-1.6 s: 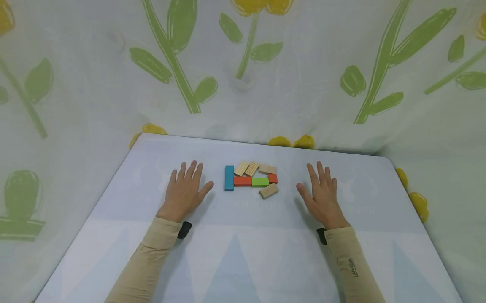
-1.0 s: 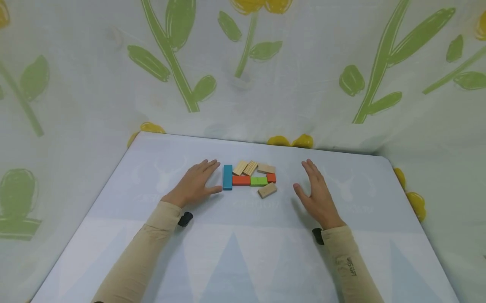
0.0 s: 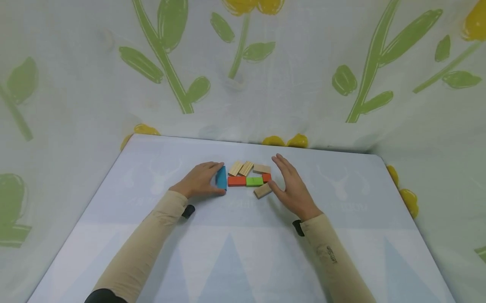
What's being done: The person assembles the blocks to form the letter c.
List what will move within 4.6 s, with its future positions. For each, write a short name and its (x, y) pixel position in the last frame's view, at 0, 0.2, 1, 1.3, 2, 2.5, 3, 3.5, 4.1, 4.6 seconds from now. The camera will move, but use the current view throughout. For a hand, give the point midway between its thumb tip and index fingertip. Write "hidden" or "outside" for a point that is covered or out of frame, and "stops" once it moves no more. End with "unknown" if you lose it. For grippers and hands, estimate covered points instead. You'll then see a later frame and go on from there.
blue block: (222, 178) (217, 179) (202, 194) stops
long red block: (237, 181) (237, 181) (237, 181) (235, 181) (231, 185) (230, 185) (223, 181) (215, 174) (209, 176) (209, 177)
left hand: (222, 178) (218, 180) (203, 195) (201, 198) stops
right hand: (269, 170) (261, 171) (233, 181) (233, 181) (229, 187) (227, 186) (220, 184) (214, 174) (207, 174) (209, 175)

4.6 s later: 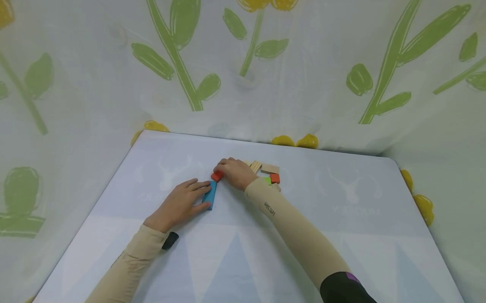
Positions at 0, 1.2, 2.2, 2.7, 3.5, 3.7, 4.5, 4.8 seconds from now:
plain wooden block: (276, 187) (276, 187) (276, 187) (276, 187) (276, 187) (276, 187) (276, 187) (267, 200)
right hand: (217, 174) (216, 173) (216, 175) (222, 171) (265, 177) (270, 187) (270, 197) (269, 198)

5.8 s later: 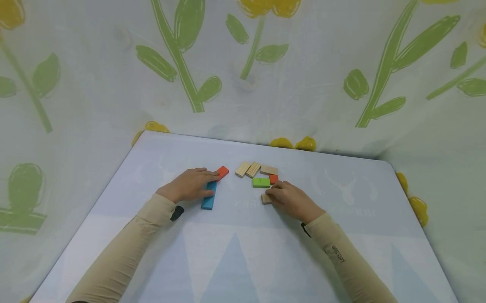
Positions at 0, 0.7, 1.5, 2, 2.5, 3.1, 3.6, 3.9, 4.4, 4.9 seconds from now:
plain wooden block: (267, 199) (260, 194) (240, 192) (231, 191) (222, 205) (216, 218) (217, 220) (215, 221) stops
right hand: (267, 200) (259, 198) (239, 195) (228, 193) (219, 206) (214, 220) (219, 223) (216, 225) stops

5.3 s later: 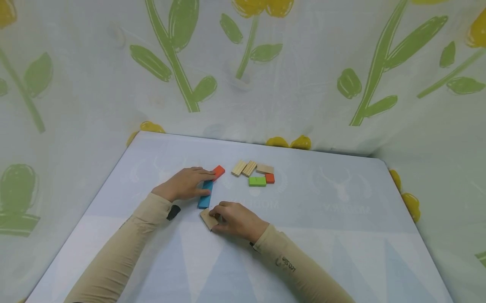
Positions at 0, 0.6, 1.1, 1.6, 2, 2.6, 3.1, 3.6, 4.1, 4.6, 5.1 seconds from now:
right hand: (209, 225) (212, 221) (221, 208) (230, 198) (236, 194) (244, 184) (244, 173) (236, 167) (233, 171) (232, 172) (229, 169)

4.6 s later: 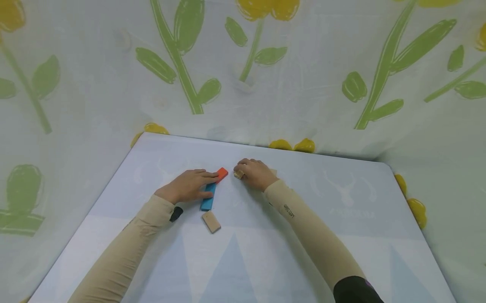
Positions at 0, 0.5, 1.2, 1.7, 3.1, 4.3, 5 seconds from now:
pale wooden block: (239, 173) (236, 169) (241, 174) (247, 191) (237, 222) (231, 231) (230, 231)
right hand: (236, 174) (232, 171) (238, 177) (242, 194) (236, 224) (231, 233) (229, 234)

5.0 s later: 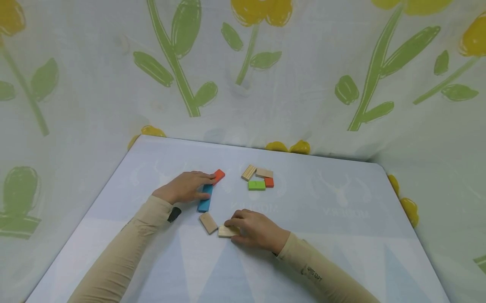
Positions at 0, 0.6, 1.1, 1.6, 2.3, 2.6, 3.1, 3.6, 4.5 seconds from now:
right hand: (226, 234) (226, 235) (226, 234) (235, 216) (250, 183) (252, 176) (250, 172) (248, 170) (245, 174)

